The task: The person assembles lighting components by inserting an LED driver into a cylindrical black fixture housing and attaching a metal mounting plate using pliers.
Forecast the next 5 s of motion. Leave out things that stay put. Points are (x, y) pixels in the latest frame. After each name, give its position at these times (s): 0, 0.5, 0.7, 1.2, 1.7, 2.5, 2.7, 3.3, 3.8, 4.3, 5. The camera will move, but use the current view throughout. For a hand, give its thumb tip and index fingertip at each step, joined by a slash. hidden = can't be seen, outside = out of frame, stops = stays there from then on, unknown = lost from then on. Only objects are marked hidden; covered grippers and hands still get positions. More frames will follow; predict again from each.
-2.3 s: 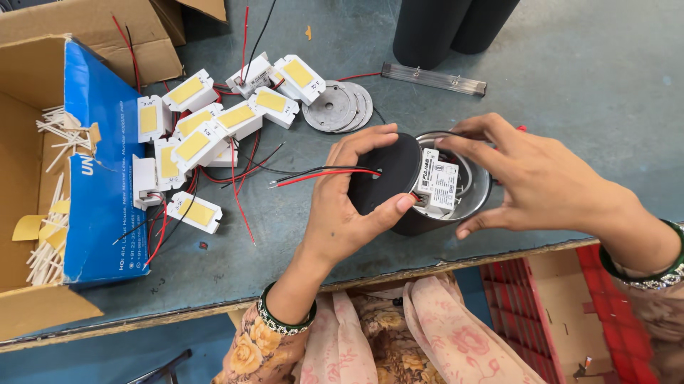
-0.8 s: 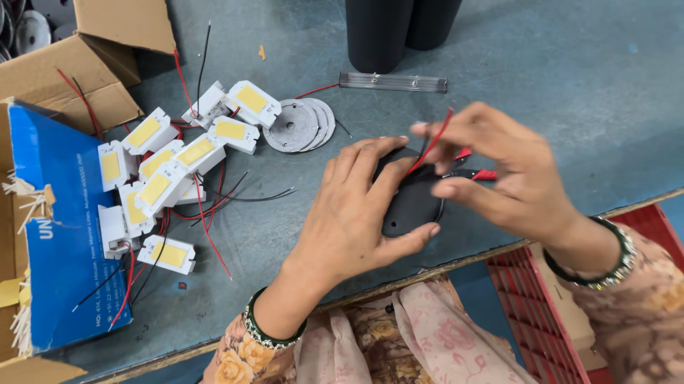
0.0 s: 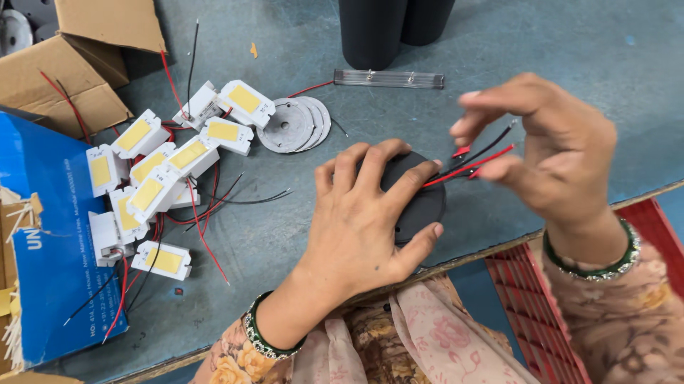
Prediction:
black cylindrical fixture housing: (406, 213) (412, 214) (410, 201) (351, 240) (365, 255) (366, 253) (364, 254) (372, 285) (376, 285) (377, 282) (352, 285)
left hand: (435, 234)/(434, 167) (437, 239)/(439, 167) (419, 225)/(414, 161) (260, 245)/(275, 202) (278, 232)/(299, 201) (272, 251)/(292, 211) (271, 249)/(293, 211) (286, 249)/(309, 225) (293, 244)/(317, 224) (289, 251)/(318, 222) (274, 251)/(308, 222)
right hand: (486, 177)/(479, 110) (407, 238)/(420, 183) (405, 239)/(423, 169) (388, 277)/(401, 201) (392, 307)/(406, 261) (400, 295)/(421, 219) (399, 296)/(418, 222) (411, 333)/(412, 329) (414, 336)/(414, 341) (426, 349)/(421, 333) (429, 358)/(399, 327)

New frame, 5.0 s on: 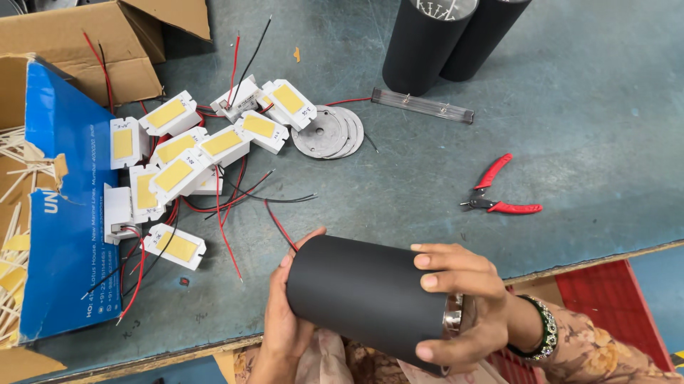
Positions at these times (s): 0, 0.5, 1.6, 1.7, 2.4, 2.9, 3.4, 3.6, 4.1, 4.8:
black cylindrical fixture housing: (369, 299) (373, 295) (380, 276) (388, 269) (390, 284) (383, 286) (367, 300) (371, 290) (382, 259) (376, 272)
left hand: (287, 254)/(322, 231) (286, 256)/(318, 226) (280, 268)/(303, 217) (287, 255)/(308, 210) (286, 251)/(311, 220) (275, 253)/(306, 221) (273, 261)/(298, 232) (270, 254)/(297, 226) (300, 237)/(318, 217) (282, 252)/(304, 220)
right hand: (450, 380)/(424, 346) (435, 370)/(435, 343) (427, 333)/(451, 261) (431, 323)/(457, 248) (431, 346)/(460, 297) (420, 349)/(443, 301) (407, 356)/(413, 341) (413, 348)/(429, 321) (422, 303)/(437, 239) (424, 320)/(440, 251)

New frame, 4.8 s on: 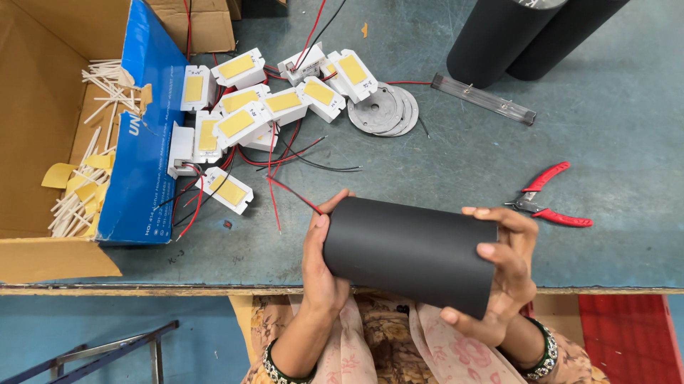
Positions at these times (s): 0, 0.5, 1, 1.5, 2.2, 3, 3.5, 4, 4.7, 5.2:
black cylindrical fixture housing: (409, 253) (392, 239) (415, 238) (379, 255) (391, 247) (404, 244) (406, 267) (393, 252) (411, 236) (398, 247)
left hand: (320, 218)/(344, 193) (310, 208)/(334, 184) (326, 233)/(335, 193) (297, 216)/(325, 197) (304, 225)/(322, 200) (305, 219)/(328, 191) (319, 226)/(348, 208) (305, 224)/(332, 200) (322, 231)/(330, 184) (312, 205)/(347, 189)
right hand: (450, 307)/(482, 241) (434, 300)/(469, 197) (468, 263)/(477, 195) (429, 335)/(456, 223) (438, 278)/(447, 198) (459, 259)/(451, 212) (442, 320)/(459, 254) (438, 308)/(457, 231) (474, 253)/(458, 191) (439, 309)/(454, 255)

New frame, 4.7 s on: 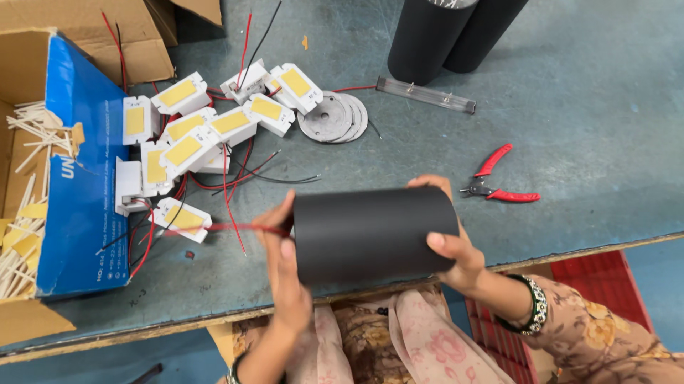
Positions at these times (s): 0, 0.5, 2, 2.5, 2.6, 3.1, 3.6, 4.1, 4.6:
black cylindrical fixture housing: (374, 235) (364, 247) (375, 221) (388, 240) (389, 244) (392, 260) (387, 207) (373, 202) (373, 197)
round black end cap: hidden hidden hidden hidden hidden hidden (360, 202) (373, 187) (375, 185)
flat metal bar tool with two pins: (425, 95) (425, 95) (425, 95) (425, 95) (425, 95) (425, 95) (425, 95) (425, 95) (415, 80)
left hand: (284, 245)/(288, 196) (276, 220)/(310, 199) (316, 247)/(306, 190) (290, 214)/(320, 190) (291, 217)/(319, 190) (286, 240)/(315, 210) (402, 252)/(314, 166) (395, 243)/(326, 157) (396, 232)/(327, 159)
right hand: (434, 241)/(414, 184) (411, 302)/(413, 246) (434, 204)/(410, 174) (423, 295)/(463, 231) (421, 301)/(458, 235) (431, 307)/(465, 228) (437, 186)/(398, 173) (454, 130)/(458, 110) (426, 97)/(427, 82)

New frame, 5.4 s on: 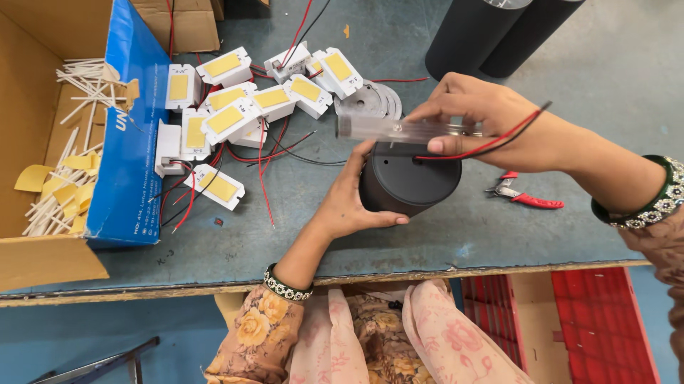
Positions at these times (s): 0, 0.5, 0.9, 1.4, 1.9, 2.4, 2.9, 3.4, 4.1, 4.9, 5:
round black end cap: (416, 167) (419, 165) (417, 163) (406, 157) (402, 179) (410, 171) (410, 173) (420, 162) (418, 167) (424, 174) (425, 172)
flat metal bar tool with two pins: (409, 130) (401, 151) (400, 152) (397, 145) (414, 178) (407, 172) (399, 176) (444, 125) (398, 142) (403, 171) (407, 170)
left hand: (404, 223)/(376, 137) (407, 225)/(381, 136) (405, 223)/(379, 131) (417, 214)/(381, 114) (403, 229)/(372, 135) (405, 226)/(383, 131) (418, 228)/(380, 134) (431, 217)/(376, 133) (423, 224)/(373, 138) (404, 237)/(408, 129) (412, 235)/(421, 136)
right hand: (437, 147)/(415, 122) (431, 168)/(408, 139) (429, 167)/(406, 139) (411, 159)/(404, 129) (447, 151)/(377, 152) (442, 187)/(393, 160) (408, 184)/(428, 147) (440, 146)/(484, 136) (411, 157)/(406, 127) (423, 185)/(406, 150) (424, 184)/(409, 150)

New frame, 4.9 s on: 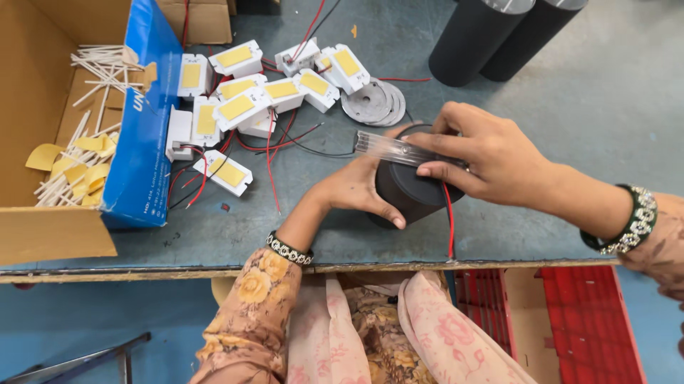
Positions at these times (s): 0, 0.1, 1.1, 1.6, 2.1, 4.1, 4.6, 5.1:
black cylindrical fixture housing: (415, 187) (417, 184) (415, 181) (404, 178) (93, 271) hidden hidden hidden
round black end cap: (426, 169) (427, 167) (426, 174) (406, 165) outside hidden hidden hidden
flat metal bar tool with two pins: (411, 155) (415, 154) (427, 176) (416, 168) (439, 136) (437, 145) stops
left hand: (405, 230)/(412, 125) (413, 227)/(423, 133) (432, 222)/(386, 136) (422, 224)/(363, 136) (93, 309)/(28, 245) outside (245, 181)/(220, 164) (282, 160)/(255, 132)
right hand: (425, 177)/(410, 143) (427, 177)/(414, 143) (439, 214)/(405, 165) (422, 186)/(437, 134) (440, 145)/(431, 134) unknown

